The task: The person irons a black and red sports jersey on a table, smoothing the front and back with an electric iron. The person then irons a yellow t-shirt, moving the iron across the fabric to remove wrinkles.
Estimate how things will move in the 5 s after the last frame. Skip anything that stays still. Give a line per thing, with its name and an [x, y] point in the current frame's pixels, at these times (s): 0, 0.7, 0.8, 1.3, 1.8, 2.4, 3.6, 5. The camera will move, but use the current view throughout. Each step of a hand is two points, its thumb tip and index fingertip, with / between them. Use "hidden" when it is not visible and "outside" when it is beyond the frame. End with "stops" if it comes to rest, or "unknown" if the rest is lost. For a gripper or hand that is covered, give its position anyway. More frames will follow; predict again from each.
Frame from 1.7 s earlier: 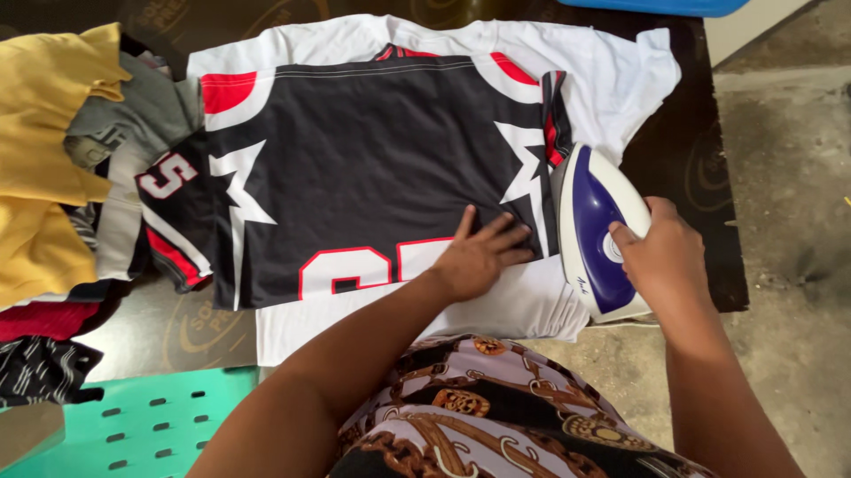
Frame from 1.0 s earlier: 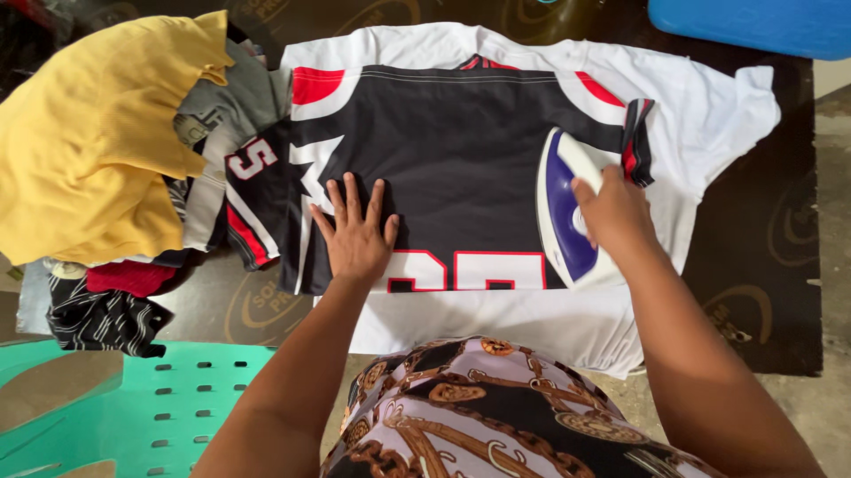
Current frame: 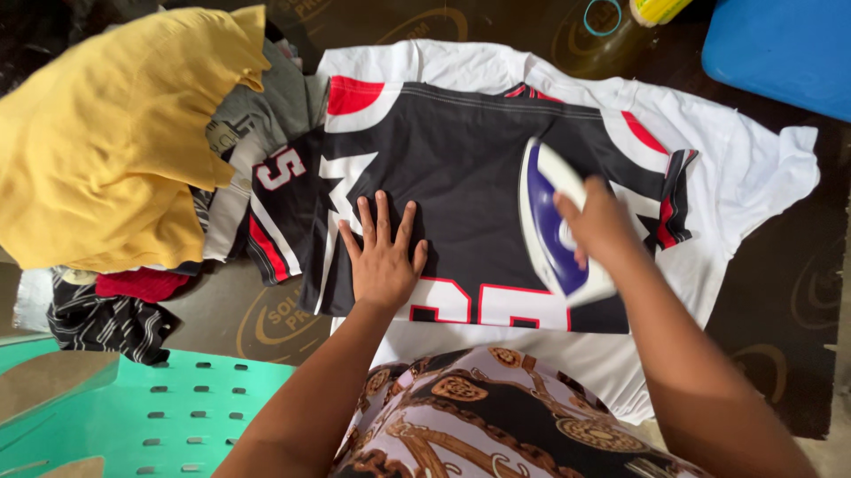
white and purple electric iron: [565, 226] [507, 229] [503, 202] [449, 251] [432, 224] [376, 297] [406, 255] [494, 216]
left hand: [424, 243]/[411, 202] [364, 231]/[342, 193] [364, 230]/[341, 192] [358, 231]/[335, 193] [356, 280]/[338, 241] [307, 304]/[283, 250] [372, 267]/[343, 193] [435, 258]/[420, 177]
right hand: [555, 199]/[582, 199] [492, 205]/[518, 206] [488, 174]/[514, 176] [431, 241]/[457, 232] [413, 207]/[435, 192] [355, 299]/[372, 277] [384, 238]/[411, 229] [481, 191]/[507, 189]

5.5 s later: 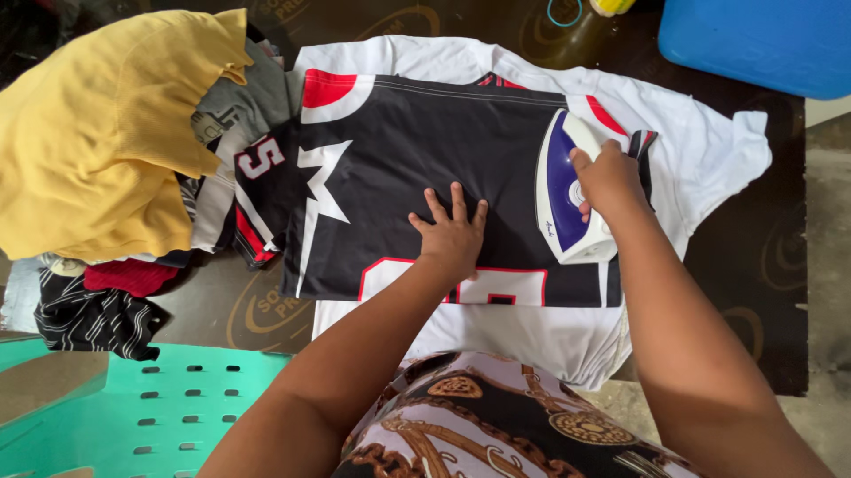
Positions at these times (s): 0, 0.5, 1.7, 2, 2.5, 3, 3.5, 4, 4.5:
white and purple electric iron: [576, 190] [568, 232] [473, 260] [424, 230] [423, 253] [492, 235] [500, 228] [513, 163] [559, 170]
left hand: [474, 282]/[482, 201] [473, 287]/[487, 200] [405, 289]/[383, 203] [401, 283]/[360, 201] [402, 282]/[347, 206] [421, 277]/[398, 199] [459, 249]/[437, 161] [472, 238]/[458, 156] [480, 240]/[476, 146]
right hand: [570, 153]/[597, 160] [559, 199]/[589, 191] [459, 252]/[473, 234] [404, 219]/[426, 212] [402, 244]/[422, 230] [476, 213]/[500, 212] [487, 205]/[511, 207] [497, 127]/[522, 132] [551, 129]/[578, 135]

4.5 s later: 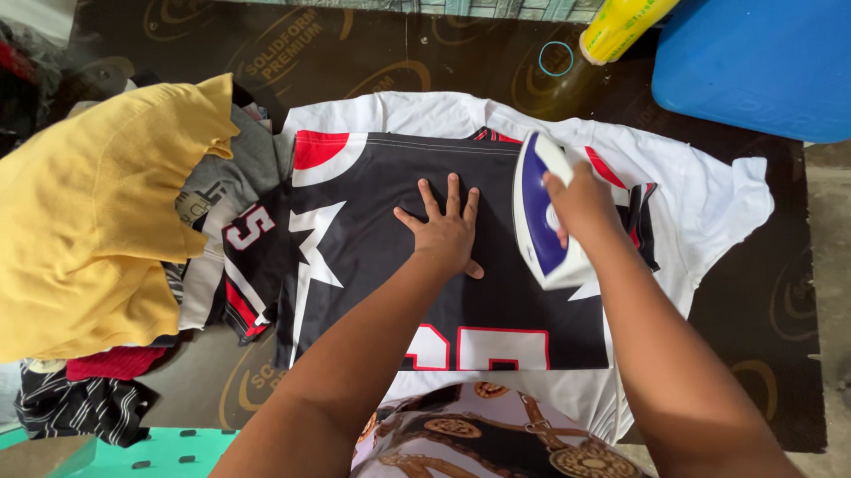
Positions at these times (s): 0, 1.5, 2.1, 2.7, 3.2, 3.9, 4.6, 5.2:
white and purple electric iron: [553, 212] [533, 239] [468, 220] [415, 251] [453, 298] [592, 278] [556, 278] [488, 257]
black and red sports jersey: [445, 252] [445, 252] [445, 252] [445, 252] [445, 252] [430, 217] [381, 199] [310, 251]
left hand: [478, 280]/[471, 188] [470, 306]/[452, 229] [420, 299]/[386, 224] [369, 297]/[334, 225] [372, 296]/[357, 238] [508, 309]/[513, 294] [407, 251]/[390, 237] [295, 316]/[279, 275]
right hand: [543, 174]/[570, 178] [515, 212]/[536, 210] [439, 195]/[460, 186] [381, 240]/[402, 231] [426, 288]/[447, 276] [597, 255]/[611, 263] [542, 254]/[570, 244] [358, 233]/[336, 210]

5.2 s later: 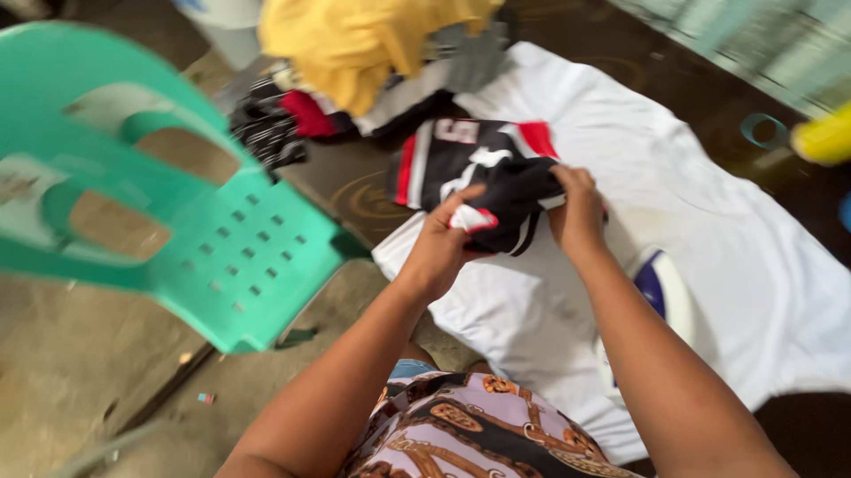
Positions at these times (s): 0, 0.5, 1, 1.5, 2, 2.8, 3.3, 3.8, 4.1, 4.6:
white and purple electric iron: [652, 316] [652, 316] [652, 316] [652, 316] [652, 316] [652, 316] [652, 316] [693, 393] [647, 404] [723, 424]
black and red sports jersey: [485, 186] [280, 210] [212, 229] [242, 271] stops
yellow t-shirt: [366, 37] [366, 37] [366, 37] [366, 37] [424, 87] [470, 107] [500, 197] [566, 299] [572, 313] [575, 328]
left hand: [477, 228]/[488, 187] [160, 232]/[152, 207] [100, 256]/[89, 225] [207, 119]/[206, 92] [321, 122]/[320, 93] [373, 95]/[383, 67] [510, 198]/[538, 163] [611, 305]/[656, 281] [643, 347]/[674, 326] [653, 378]/[685, 369]
right hand: [549, 197]/[549, 166] [273, 194]/[262, 165] [160, 208]/[148, 177] [280, 78]/[281, 49] [390, 134]/[374, 65] [477, 104]/[462, 79] [519, 279]/[524, 234] [661, 357]/[681, 339] [664, 379]/[690, 347] [737, 407]/[776, 382]

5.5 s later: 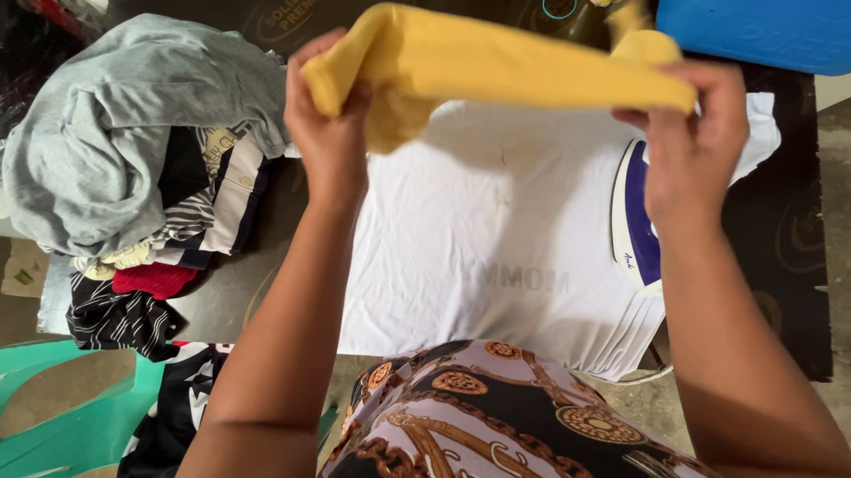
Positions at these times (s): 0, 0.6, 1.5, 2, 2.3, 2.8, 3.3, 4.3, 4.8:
yellow t-shirt: [492, 66] [482, 177] [485, 179] [467, 195] [464, 190] [467, 210] [470, 211] [494, 223] [486, 217]
left hand: [362, 96]/[340, 65] [370, 235]/[352, 236] [379, 180]/[386, 166] [360, 242]/[354, 216] [344, 238]/[344, 219] [389, 253]/[388, 224] [408, 218]/[395, 183] [381, 119]/[377, 116] [450, 199]/[440, 159]
right hand: [654, 101]/[661, 93] [587, 247]/[607, 241] [591, 209]/[585, 161] [594, 259]/[588, 238] [592, 250]/[588, 234] [556, 237]/[563, 227] [534, 212]/[542, 182] [601, 133]/[612, 132] [542, 207]/[560, 171]

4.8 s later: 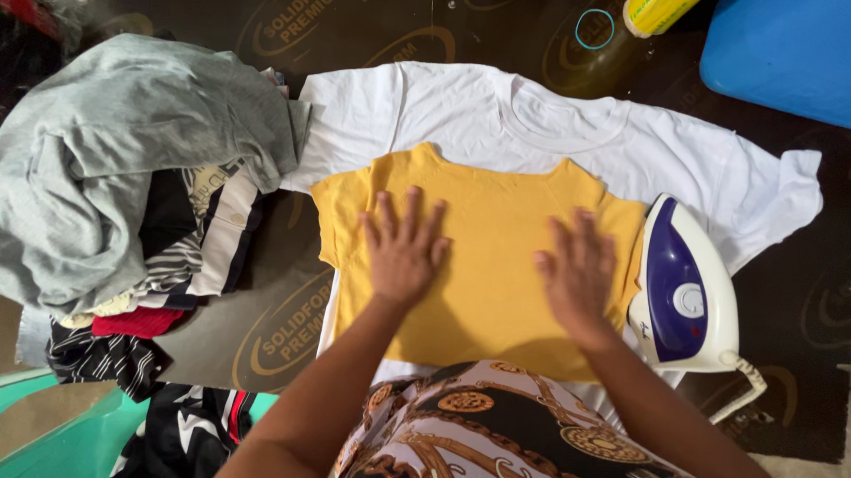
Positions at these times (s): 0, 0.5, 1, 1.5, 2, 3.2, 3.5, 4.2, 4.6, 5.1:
white and purple electric iron: [686, 288] [682, 277] [750, 287] [781, 284] [631, 254] [636, 231] [578, 258] [544, 238] [524, 272] [492, 253]
yellow t-shirt: [481, 263] [481, 263] [470, 250] [430, 244] stops
left hand: [447, 239]/[438, 200] [500, 290]/[498, 246] [623, 291]/[613, 263] [617, 297]/[624, 286] [520, 290]/[521, 247] [509, 290]/[505, 242] [445, 256]/[419, 215] [426, 259]/[404, 219] stops
right hand: [539, 251]/[557, 216] [661, 261]/[678, 231] [704, 279]/[728, 264] [713, 288]/[731, 277] [600, 216]/[624, 218] [629, 187]/[648, 207] [568, 222]/[594, 219] [546, 209]/[570, 217] [532, 246]/[561, 252] [498, 223]/[525, 223]

